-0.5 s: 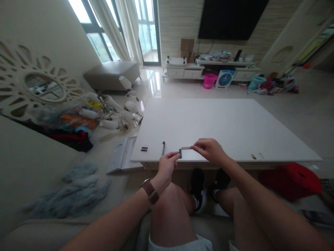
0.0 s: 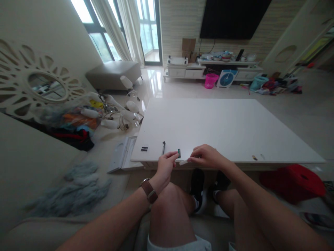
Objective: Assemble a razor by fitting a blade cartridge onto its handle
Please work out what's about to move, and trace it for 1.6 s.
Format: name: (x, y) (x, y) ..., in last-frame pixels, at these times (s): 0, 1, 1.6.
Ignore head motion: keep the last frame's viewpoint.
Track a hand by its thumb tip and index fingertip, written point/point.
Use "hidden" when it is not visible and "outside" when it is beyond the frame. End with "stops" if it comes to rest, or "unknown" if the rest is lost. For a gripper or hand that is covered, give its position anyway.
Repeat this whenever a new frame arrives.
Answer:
razor blade cartridge: (179, 153) (181, 157) (186, 159)
small white cleaning brush: (184, 162) (224, 143) (211, 139)
left hand: (180, 153)/(179, 153) (184, 157)/(180, 158) (190, 163)/(185, 159)
right hand: (189, 158)/(191, 161) (227, 146)/(227, 146) (209, 138)/(209, 140)

